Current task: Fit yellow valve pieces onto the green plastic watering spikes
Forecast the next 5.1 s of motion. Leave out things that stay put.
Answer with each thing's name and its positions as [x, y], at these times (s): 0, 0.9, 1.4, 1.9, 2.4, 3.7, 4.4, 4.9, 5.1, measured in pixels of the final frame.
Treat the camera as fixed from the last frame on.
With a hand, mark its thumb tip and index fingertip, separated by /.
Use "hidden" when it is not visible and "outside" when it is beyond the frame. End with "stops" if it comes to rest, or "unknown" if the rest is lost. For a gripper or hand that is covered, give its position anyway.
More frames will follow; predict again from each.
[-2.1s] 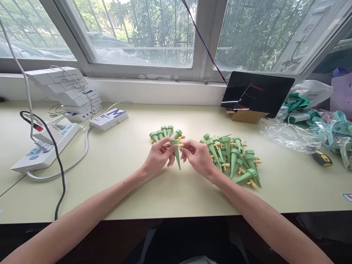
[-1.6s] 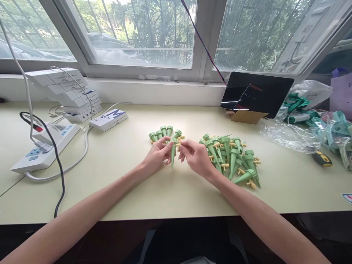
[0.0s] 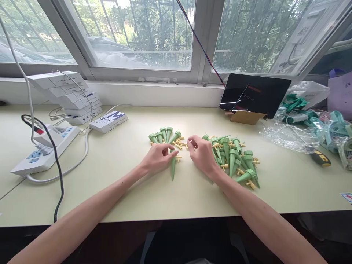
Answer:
left hand: [178, 151]/[175, 154] [171, 145]/[171, 146] [172, 145]/[175, 146] [172, 146]/[172, 149] [169, 141]/[170, 142] [178, 149]/[177, 152] [178, 150]/[175, 154] [178, 153]/[174, 154] [177, 150]/[174, 151]
right hand: [189, 142]/[187, 145] [186, 145]/[186, 153] [186, 146]/[185, 153] [185, 146]/[185, 153] [182, 147]/[180, 147] [179, 148]/[176, 151] [182, 145]/[180, 146] stops

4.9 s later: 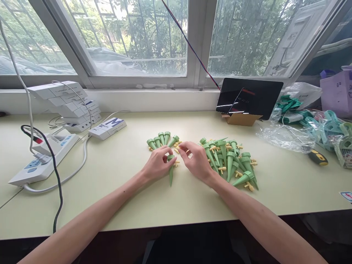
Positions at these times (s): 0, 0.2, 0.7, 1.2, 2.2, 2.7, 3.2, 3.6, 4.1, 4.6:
green plastic watering spike: [171, 167] [170, 165] [166, 157] [167, 157] [168, 159] stops
yellow valve piece: [177, 164] [176, 160] [173, 150] [173, 150] [173, 152] stops
left hand: [176, 157]/[172, 159] [175, 154]/[172, 156] [170, 147]/[169, 147] [170, 147]/[168, 147] [170, 148]/[170, 150] stops
right hand: [179, 149]/[177, 151] [181, 148]/[177, 149] [181, 148]/[178, 149] [179, 150]/[176, 152] [176, 152]/[175, 153] [177, 150]/[178, 159] [176, 153]/[174, 153] [174, 154]/[174, 152] [175, 152]/[174, 155] [176, 153]/[175, 155]

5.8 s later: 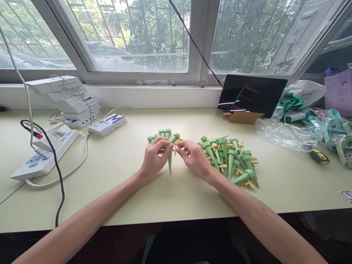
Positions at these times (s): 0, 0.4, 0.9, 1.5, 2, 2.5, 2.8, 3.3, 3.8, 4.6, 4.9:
left hand: [172, 146]/[172, 149] [173, 147]/[172, 149] [173, 146]/[173, 148] [180, 156]/[178, 147] [180, 154]/[176, 146] [179, 153]/[175, 144] [178, 154]/[175, 145] [179, 155]/[176, 146] stops

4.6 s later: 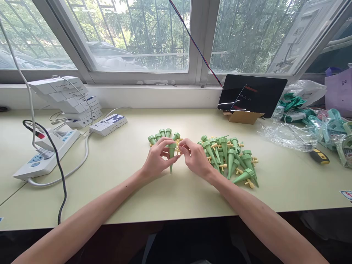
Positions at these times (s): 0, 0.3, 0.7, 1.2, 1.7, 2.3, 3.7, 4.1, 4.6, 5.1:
green plastic watering spike: [172, 154] [172, 154] [172, 155] [172, 153] [170, 152] [170, 155] [169, 157] [166, 156] [148, 138] [193, 127]
yellow valve piece: [178, 149] [178, 149] [178, 149] [179, 149] [179, 149] [179, 149] [178, 150] [176, 149] [182, 134] hidden
left hand: [180, 156]/[178, 146] [180, 156]/[179, 146] [179, 156]/[179, 147] [178, 155]/[180, 147] [177, 154]/[179, 146] [180, 155]/[181, 142] [176, 148]/[179, 145] [169, 140]/[175, 146] [168, 142]/[174, 151] [170, 144]/[175, 152]
right hand: [181, 147]/[179, 150] [182, 146]/[179, 150] [181, 146]/[179, 149] [181, 145]/[180, 148] [180, 145]/[180, 149] [179, 145]/[179, 148] [177, 151]/[177, 153] [179, 150]/[176, 151] [186, 131]/[181, 131] [198, 123]/[196, 125]

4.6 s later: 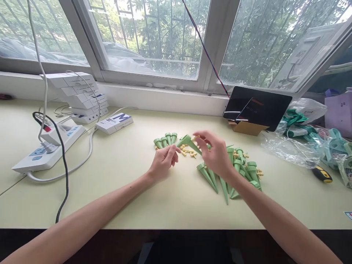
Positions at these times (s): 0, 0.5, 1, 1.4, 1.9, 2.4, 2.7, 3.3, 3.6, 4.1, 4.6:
green plastic watering spike: [190, 144] [205, 134] [203, 145] [203, 147] [203, 150] [203, 150] [203, 150] hidden hidden hidden hidden
left hand: [176, 146]/[180, 155] [178, 148]/[181, 157] [179, 149]/[181, 158] [178, 149]/[181, 158] [176, 147]/[181, 157] [176, 147]/[180, 158] [175, 146]/[179, 158] [176, 147]/[179, 158] [176, 147]/[180, 158] [176, 144]/[175, 144] [181, 150]/[179, 140]
right hand: [197, 137]/[192, 137] [205, 129]/[202, 131] [202, 141]/[199, 143] [201, 141]/[197, 144] [200, 142]/[195, 142] [184, 139]/[180, 136] [183, 141]/[182, 138] [182, 141]/[184, 141] [183, 139]/[185, 141] [187, 136]/[185, 138] [182, 146]/[180, 145]

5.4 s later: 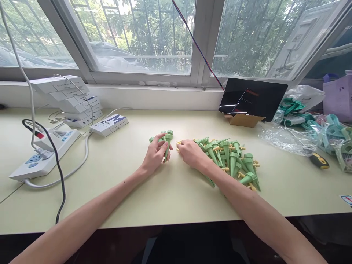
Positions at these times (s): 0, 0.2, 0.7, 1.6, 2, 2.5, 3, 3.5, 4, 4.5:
green plastic watering spike: [168, 144] [168, 144] [167, 144] [169, 150] [169, 150] [171, 151] stops
left hand: [170, 142]/[170, 136] [171, 142]/[170, 137] [170, 142]/[169, 136] [173, 143]/[169, 142] [173, 143]/[169, 143] [174, 144]/[172, 143] [173, 146]/[172, 143] [175, 147]/[173, 146] [176, 147]/[174, 148] [174, 146]/[172, 146]

